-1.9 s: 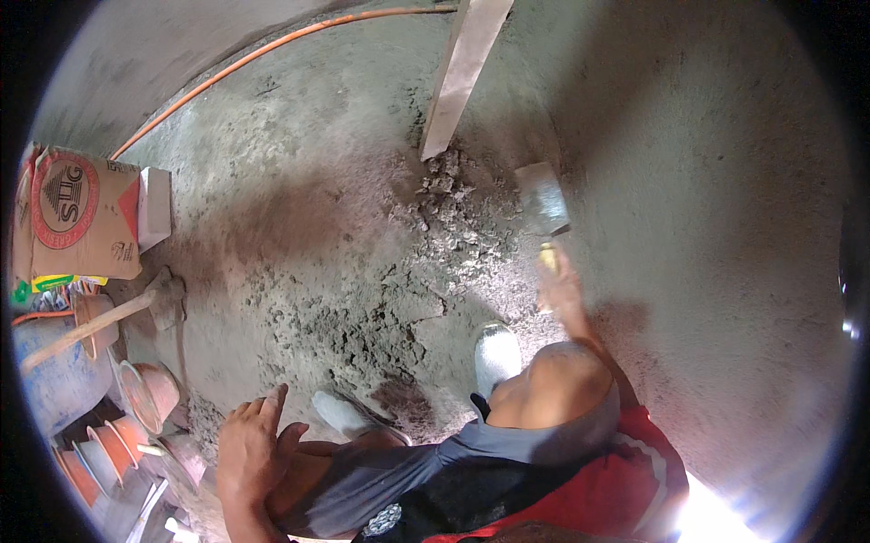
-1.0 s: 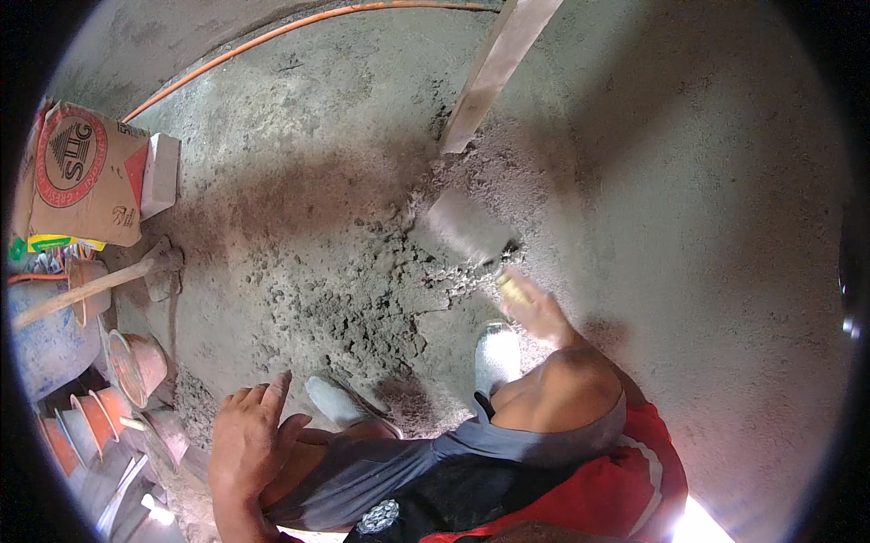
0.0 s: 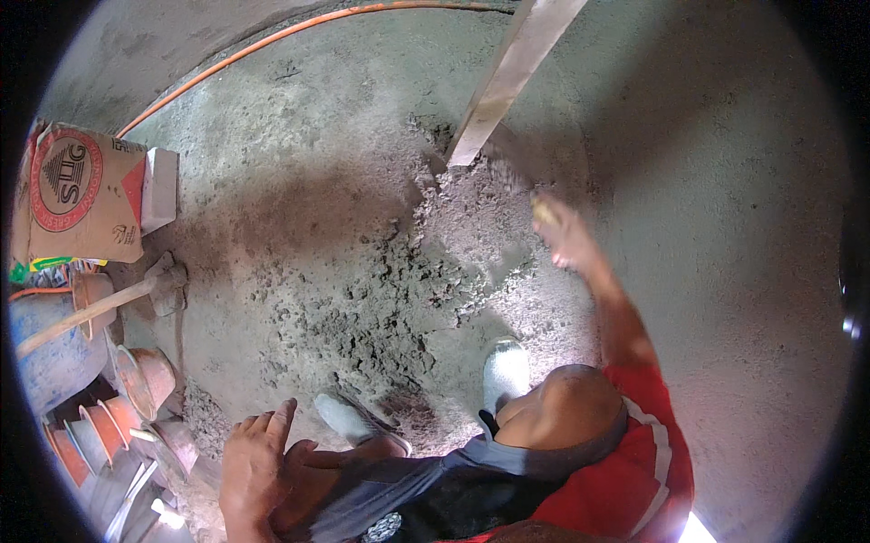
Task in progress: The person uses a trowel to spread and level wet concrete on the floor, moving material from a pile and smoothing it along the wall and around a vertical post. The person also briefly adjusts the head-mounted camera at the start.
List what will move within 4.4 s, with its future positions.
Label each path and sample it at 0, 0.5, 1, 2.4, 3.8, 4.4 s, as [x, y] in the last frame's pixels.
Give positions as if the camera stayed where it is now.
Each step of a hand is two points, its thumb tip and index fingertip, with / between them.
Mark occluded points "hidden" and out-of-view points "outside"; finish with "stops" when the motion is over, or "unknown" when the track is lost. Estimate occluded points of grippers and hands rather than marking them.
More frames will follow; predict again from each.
square metal trowel with yellow handle: [518, 176] [567, 276] [525, 217] [486, 184] [506, 275] [402, 180]
left hand: [310, 451]/[287, 407] [334, 420]/[325, 378] [443, 149]/[413, 107] [380, 466]/[383, 421] [335, 464]/[314, 422] [367, 528]/[344, 499]
right hand: [527, 225]/[535, 195] [536, 331]/[556, 307] [521, 277]/[533, 248] [477, 246]/[493, 208] [502, 335]/[505, 307] [456, 221]/[438, 190]

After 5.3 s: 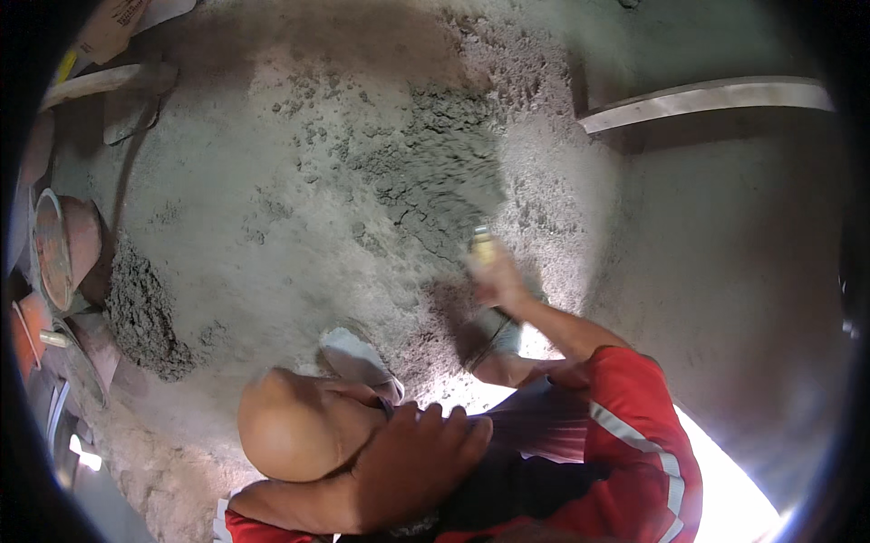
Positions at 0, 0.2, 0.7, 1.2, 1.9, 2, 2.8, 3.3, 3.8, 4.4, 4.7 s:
square metal trowel with yellow handle: [473, 201] [331, 250] [564, 117] [267, 236] [379, 171] [389, 186] [547, 253] [249, 267] [370, 106] [211, 170] [287, 212]
left hand: [457, 457]/[474, 420] [472, 463]/[485, 426] [469, 467]/[491, 432] [478, 470]/[501, 437] [482, 484]/[500, 444] [479, 489]/[497, 447] [465, 499]/[480, 466] [472, 496]/[473, 461] [464, 485]/[458, 458] [460, 473]/[451, 447] [460, 470]/[452, 444]
right hand: [471, 260]/[481, 253] [368, 298]/[371, 285] [523, 165]/[537, 164] [331, 274]/[330, 252] [426, 221]/[424, 188] [428, 248]/[434, 211] [505, 268]/[509, 269] [284, 317]/[284, 287] [364, 154]/[379, 152] [229, 245]/[235, 208] [296, 285]/[303, 261]

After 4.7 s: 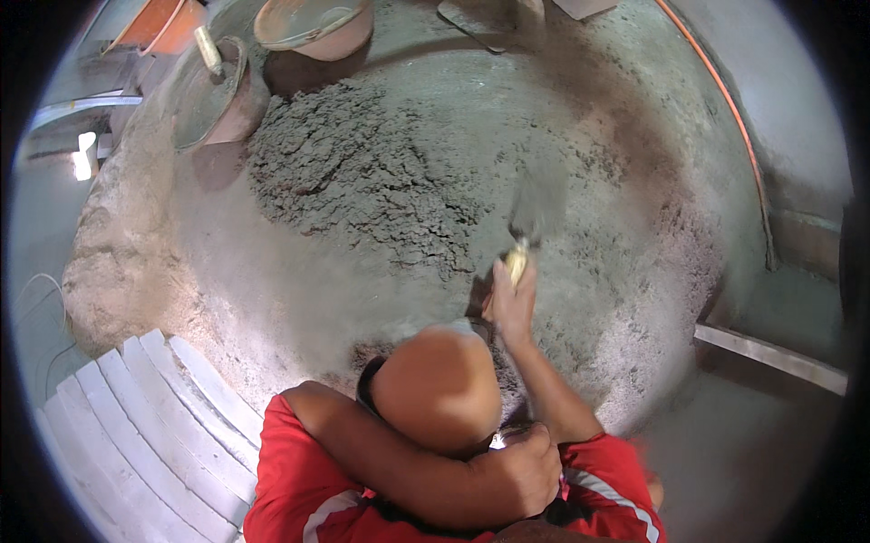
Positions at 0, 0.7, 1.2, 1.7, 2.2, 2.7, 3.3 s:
square metal trowel with yellow handle: [531, 217] [432, 169] [449, 252] [425, 242] [613, 253] [755, 272] [778, 293]
left hand: [535, 490]/[543, 467] [535, 489]/[542, 464] [536, 495]/[545, 468] [515, 487]/[531, 465] [549, 405]/[555, 377] [581, 299]/[570, 277] [754, 442]/[751, 421]
right hand: [487, 267]/[500, 256] [439, 238]/[458, 202] [511, 258]/[495, 243] [469, 279]/[461, 248] [622, 317]/[629, 284] [746, 323]/[742, 312] [782, 321]/[767, 319]

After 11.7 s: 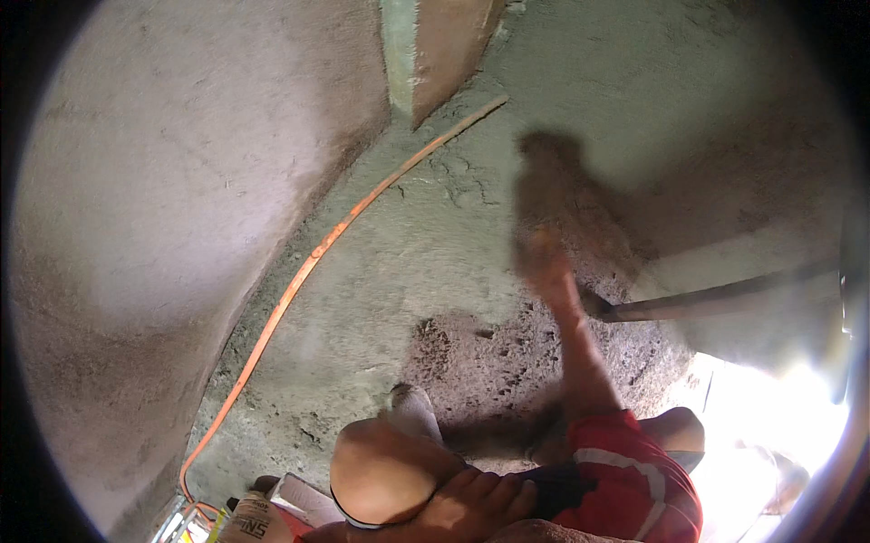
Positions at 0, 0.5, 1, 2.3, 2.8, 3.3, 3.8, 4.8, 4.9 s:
square metal trowel with yellow handle: [540, 217] [432, 152] [478, 219] [552, 405] [545, 520] [547, 315] [452, 131] [461, 165] [463, 175]
right hand: [525, 244]/[530, 230] [417, 157]/[436, 157] [464, 254]/[468, 245] [516, 438]/[528, 429] [511, 507]/[510, 504] [548, 397]/[552, 362] [449, 203]/[456, 154] [440, 215]/[465, 190] [440, 232]/[464, 206]

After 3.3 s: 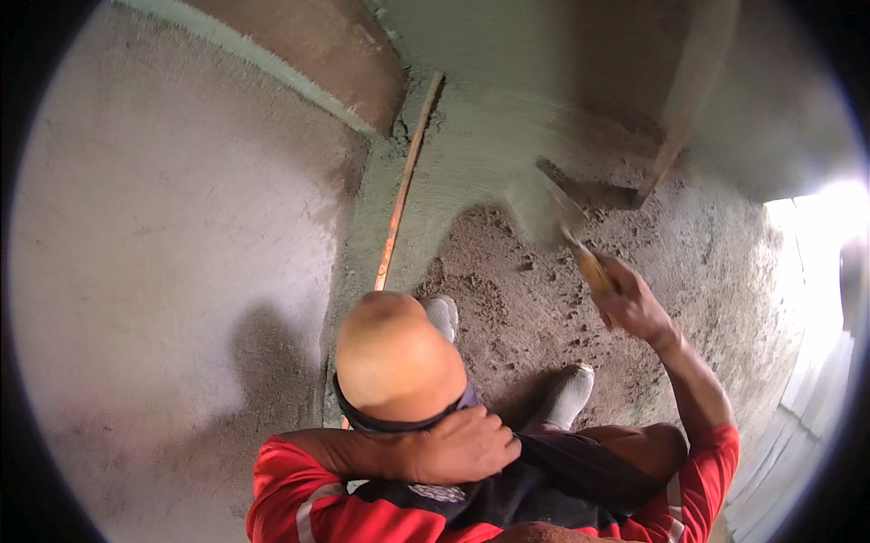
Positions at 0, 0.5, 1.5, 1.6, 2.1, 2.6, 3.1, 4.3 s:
square metal trowel with yellow handle: [555, 221] [406, 124] [438, 143] [444, 150] [432, 93] [481, 159] [452, 159] [452, 184]
long orange flexible conduit: [387, 255] [387, 255] [387, 255] [387, 255] [387, 255] [387, 255] [387, 255] [372, 224]
left hand: [495, 469]/[501, 446] [477, 447]/[483, 431] [458, 431]/[485, 419] [457, 430]/[485, 416] [467, 423]/[476, 410] [468, 429]/[480, 415] [430, 402]/[443, 391] [365, 273]/[357, 274]
right hand: [590, 296]/[585, 263] [430, 174]/[420, 138] [441, 188]/[453, 160] [447, 201]/[459, 172] [464, 149]/[453, 115] [474, 206]/[493, 176] [446, 220]/[469, 194] [425, 236]/[450, 222]

